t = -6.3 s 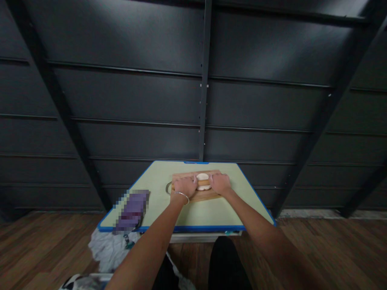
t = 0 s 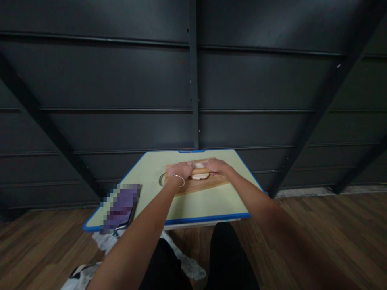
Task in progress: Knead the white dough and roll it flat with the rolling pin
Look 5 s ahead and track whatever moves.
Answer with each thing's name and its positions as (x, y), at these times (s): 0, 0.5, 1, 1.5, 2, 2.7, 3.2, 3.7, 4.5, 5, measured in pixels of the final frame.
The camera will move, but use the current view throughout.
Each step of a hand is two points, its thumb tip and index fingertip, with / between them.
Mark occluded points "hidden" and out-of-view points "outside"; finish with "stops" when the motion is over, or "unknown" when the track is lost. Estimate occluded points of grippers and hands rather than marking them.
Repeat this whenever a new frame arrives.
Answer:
left hand: (190, 162)/(186, 169) (190, 162)/(186, 169) (191, 161)/(185, 167) (192, 160)/(186, 163) (190, 157)/(187, 160) (190, 155)/(189, 158) (190, 156)/(189, 158) (193, 160)/(189, 161) stops
right hand: (201, 165)/(202, 166) (202, 164)/(203, 165) (202, 164)/(202, 165) (204, 160)/(207, 163) (206, 158)/(208, 160) (205, 153)/(206, 156) (205, 152)/(206, 155) (207, 152)/(208, 155) (206, 155)/(207, 157) (205, 155)/(206, 158)

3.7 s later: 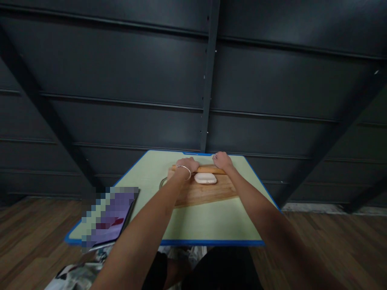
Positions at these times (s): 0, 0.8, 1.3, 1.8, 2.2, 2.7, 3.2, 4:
left hand: (198, 164)/(194, 164) (194, 163)/(192, 166) (195, 161)/(191, 166) (194, 163)/(191, 167) (193, 165)/(191, 169) stops
right hand: (214, 157)/(215, 160) (213, 160)/(214, 162) (212, 160)/(213, 163) (212, 161)/(213, 164) (210, 162)/(212, 165) stops

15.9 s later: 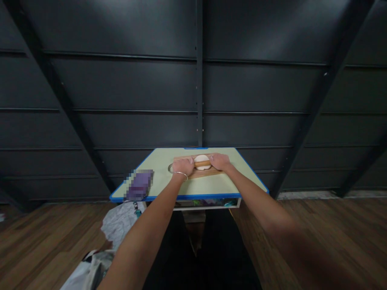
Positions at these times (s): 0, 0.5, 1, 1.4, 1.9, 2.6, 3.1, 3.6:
right hand: (209, 156)/(212, 159) (209, 156)/(212, 159) (210, 156)/(212, 160) (210, 156)/(212, 159) (210, 157)/(210, 158) (211, 160)/(212, 162) (212, 163)/(211, 162) (211, 166)/(211, 163)

